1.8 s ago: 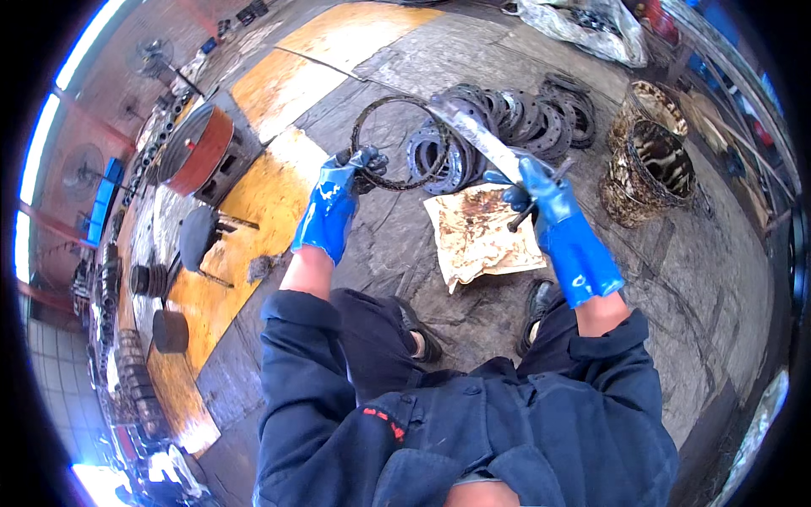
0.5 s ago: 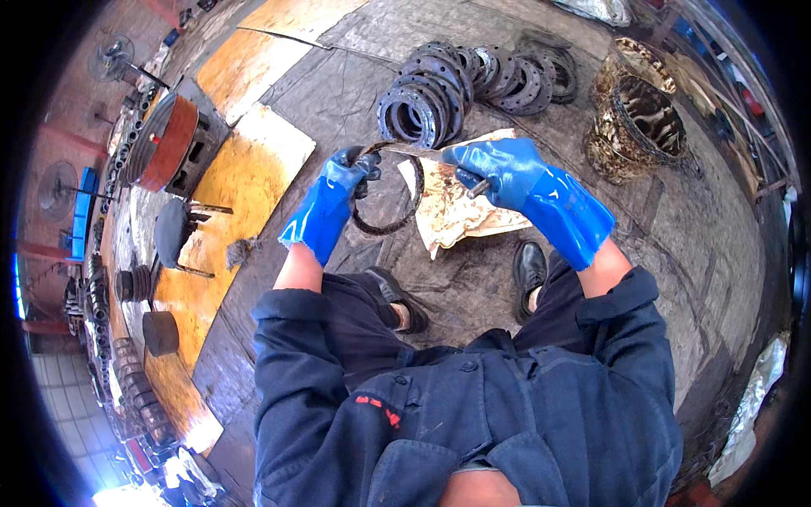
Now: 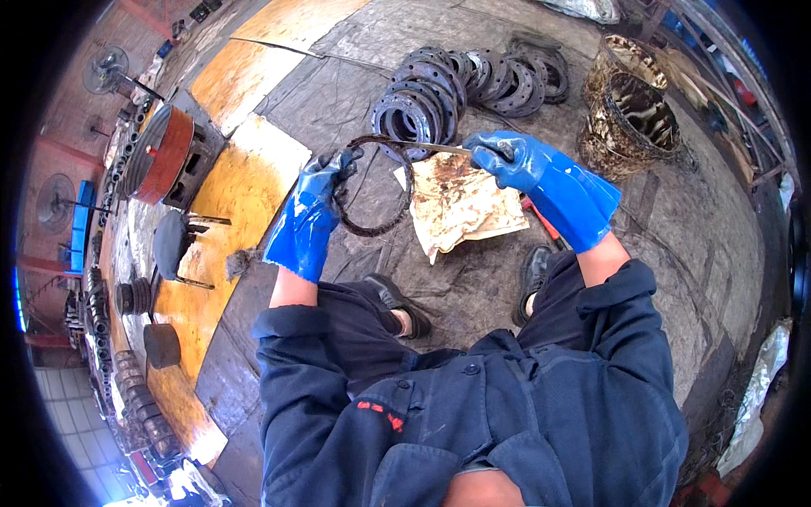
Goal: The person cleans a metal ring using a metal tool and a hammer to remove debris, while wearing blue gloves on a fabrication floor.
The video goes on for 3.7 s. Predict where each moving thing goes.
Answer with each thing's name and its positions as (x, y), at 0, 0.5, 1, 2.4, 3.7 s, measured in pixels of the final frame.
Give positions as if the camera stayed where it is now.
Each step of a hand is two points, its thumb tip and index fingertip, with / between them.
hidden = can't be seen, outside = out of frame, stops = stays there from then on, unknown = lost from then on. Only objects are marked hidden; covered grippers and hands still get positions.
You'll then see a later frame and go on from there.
thin dark metal ring: (374, 185) (364, 154) (353, 123) (345, 106) (344, 111)
flat metal scraper with rod: (446, 150) (459, 143) (455, 144) (587, 96) (444, 136)
left hand: (342, 155)/(351, 155) (330, 137)/(341, 132) (311, 119)/(324, 104) (324, 105)/(327, 98) (300, 119)/(309, 107)
right hand: (476, 154)/(475, 154) (489, 138)/(480, 144) (488, 137)/(480, 141) (605, 96)/(588, 100) (493, 138)/(476, 143)

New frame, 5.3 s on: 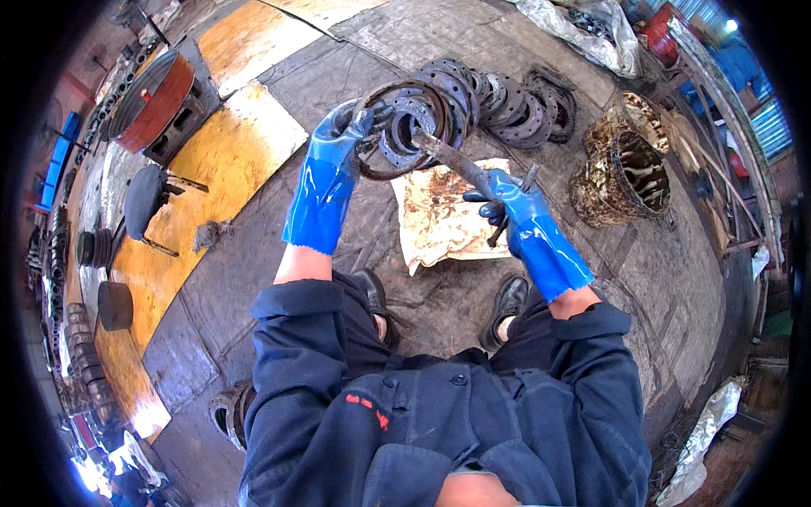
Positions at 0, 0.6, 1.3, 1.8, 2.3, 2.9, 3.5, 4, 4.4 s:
thin dark metal ring: (399, 129) (388, 105) (392, 123) (402, 126) (417, 122) (442, 128) (405, 169) (387, 164) (389, 173)
flat metal scraper with rod: (461, 165) (448, 154) (643, 191) (584, 166) (470, 135) (465, 149) (446, 182) (438, 154) (437, 161)
left hand: (367, 111)/(370, 101) (343, 104)/(356, 96) (362, 117)/(366, 106) (380, 119)/(382, 109) (383, 128)/(384, 108) (379, 109)/(378, 97) (420, 142)/(414, 136) (371, 141)/(371, 136) (375, 150)/(376, 147)
right hand: (499, 169)/(485, 176) (491, 177)/(456, 181) (629, 206)/(635, 206) (623, 214)/(623, 213) (514, 158)/(500, 163) (510, 161)/(493, 159) (474, 181)/(462, 197) (474, 208)/(464, 175) (475, 212)/(461, 182)

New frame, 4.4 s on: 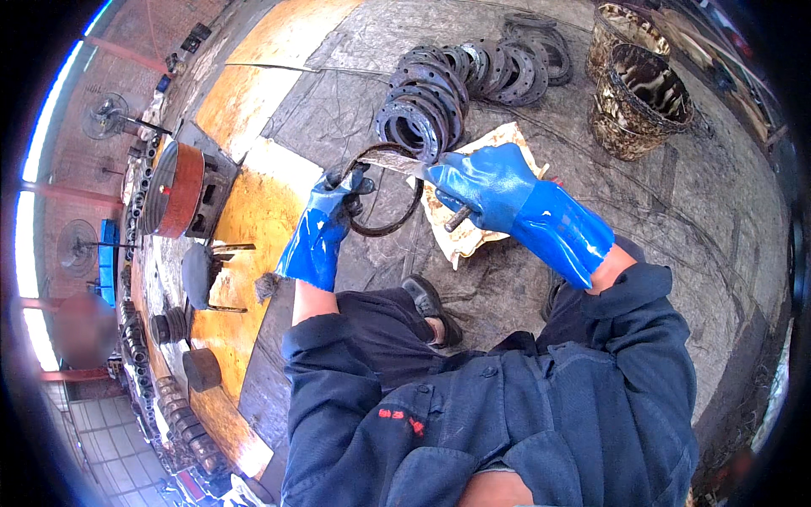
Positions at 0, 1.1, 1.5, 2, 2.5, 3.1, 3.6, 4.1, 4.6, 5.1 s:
thin dark metal ring: (383, 189) (363, 178) (355, 166) (342, 150) (334, 143) (317, 142) (319, 144) (332, 145) (386, 144) (371, 171)
flat metal scraper with rod: (408, 166) (447, 146) (447, 150) (442, 154) (430, 169) (416, 193) (432, 169) (440, 139) (460, 108) (644, 109)
left hand: (359, 174)/(361, 169) (317, 172)/(332, 158) (310, 166)/(324, 152) (297, 161)/(306, 155) (297, 155)/(304, 134) (270, 165)/(277, 144) (274, 168)/(280, 145) (285, 187)/(291, 146) (336, 148)/(349, 136) (359, 165)/(358, 155)
right hand: (466, 199)/(440, 176) (472, 136)/(475, 148) (476, 135)/(473, 149) (476, 139)/(465, 149) (462, 156)/(454, 165) (464, 182)/(432, 217) (480, 167)/(452, 190) (489, 142)/(462, 151) (520, 101)/(500, 115) (648, 129)/(651, 121)

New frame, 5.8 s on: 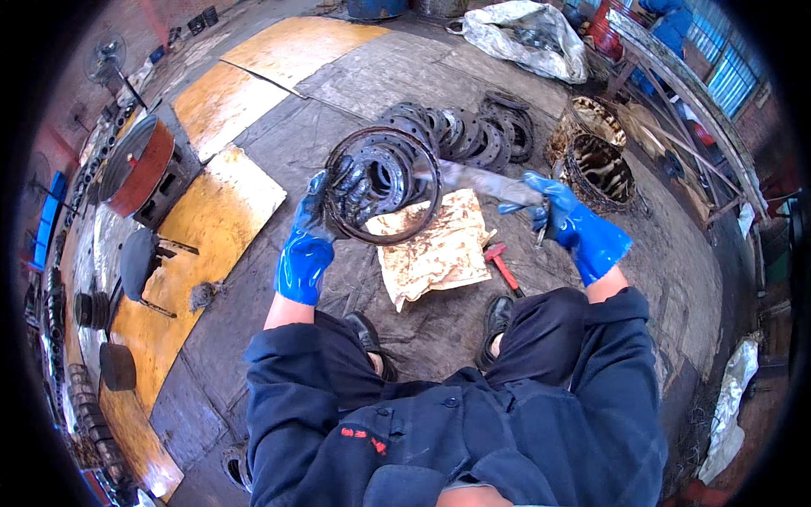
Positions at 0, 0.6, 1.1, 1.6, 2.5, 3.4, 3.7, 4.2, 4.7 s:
thin dark metal ring: (383, 184) (403, 195) (383, 186) (360, 164) (348, 166) (343, 164) (346, 173) (352, 198) (367, 227)
flat metal scraper with rod: (488, 185) (420, 192) (414, 194) (393, 210) (427, 209) (406, 196) (411, 188) (418, 193) (424, 208)
left hand: (320, 174)/(345, 163) (355, 189)/(362, 190) (359, 196)/(357, 188) (330, 182)/(335, 176) (324, 184)/(328, 176) (328, 182)/(328, 176) (326, 187)/(328, 180) (316, 197)/(324, 194) (323, 215)/(337, 215)
right hand: (533, 175)/(522, 181) (463, 192)/(447, 198) (451, 195)/(437, 200) (436, 209)/(427, 211) (456, 201)/(449, 210) (438, 240)/(422, 210) (452, 230)/(427, 202) (466, 222)/(441, 202) (482, 233)/(453, 215)

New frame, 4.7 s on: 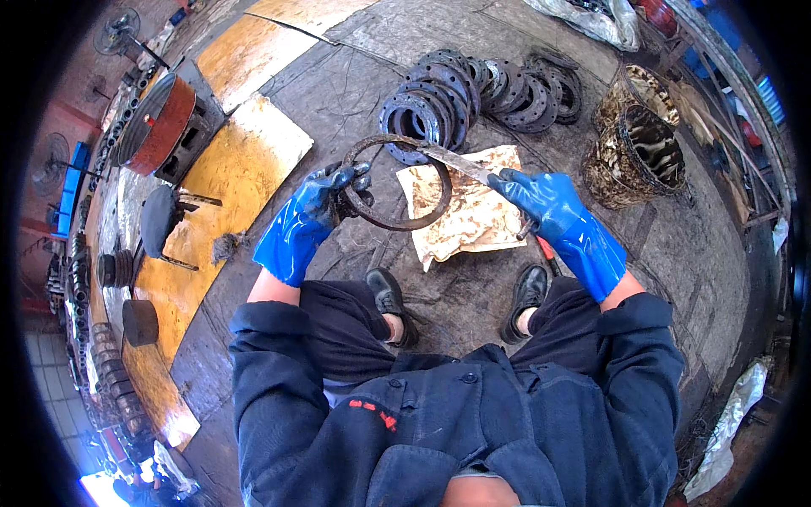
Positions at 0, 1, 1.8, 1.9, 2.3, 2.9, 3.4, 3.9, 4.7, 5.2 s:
thin dark metal ring: (397, 183) (416, 175) (414, 149) (422, 143) (415, 161) (417, 149) (487, 148) (666, 69) hidden hidden
flat metal scraper with rod: (463, 166) (438, 146) (425, 139) (445, 125) (621, 129) (647, 198) (526, 137) (675, 85) (588, 96) (502, 171)
left hand: (347, 169)/(364, 168) (382, 168)/(391, 164) (391, 155)/(395, 148) (393, 160)/(395, 150) (389, 176)/(394, 163) (391, 166)/(388, 149) (447, 172)/(456, 150) (428, 185)/(434, 173) (373, 153)/(364, 153) (393, 168)/(385, 169)
right hand: (524, 201)/(494, 177) (495, 205)/(475, 175) (468, 201)/(452, 158) (481, 187)/(468, 144) (626, 147)/(620, 142) (662, 217)/(662, 215) (577, 162)/(531, 165) (699, 81)/(690, 72) (627, 116)/(607, 109) (518, 169)/(520, 183)

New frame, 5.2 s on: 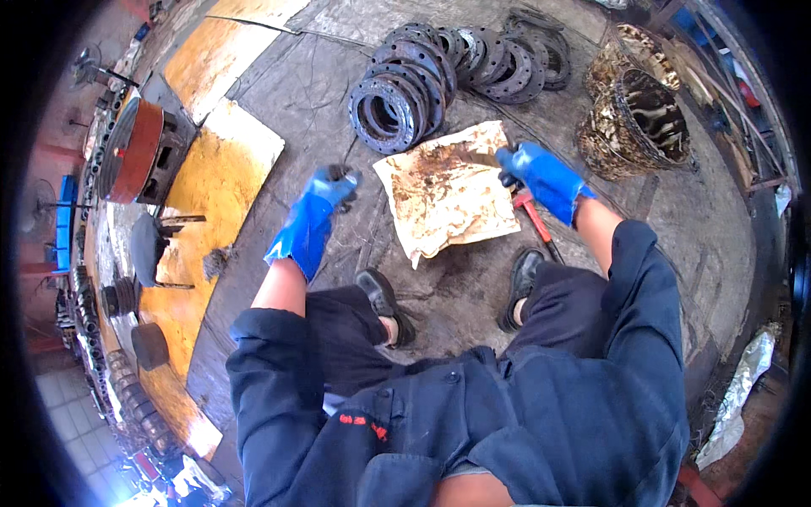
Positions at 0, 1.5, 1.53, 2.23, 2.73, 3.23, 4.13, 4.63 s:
flat metal scraper with rod: (482, 158) (458, 148) (455, 148) (494, 147) (477, 153) (440, 160) (449, 137) (445, 138)
dark metal flange with bolt holes: (383, 115) (342, 131) (340, 131) (448, 149) (445, 133) (432, 133) stops
left hand: (358, 172)/(352, 172) (332, 106)/(336, 112) (333, 106)/(336, 112) (443, 146)/(444, 144) (406, 143)/(406, 122) (406, 164)/(398, 141) (430, 151)/(421, 141) (424, 155)/(414, 156)
right hand: (499, 155)/(503, 169) (472, 159)/(473, 159) (472, 160)/(473, 160) (509, 149)/(509, 162) (495, 164)/(490, 157) (461, 154)/(453, 149) (544, 195)/(552, 184) (543, 223)/(547, 220)

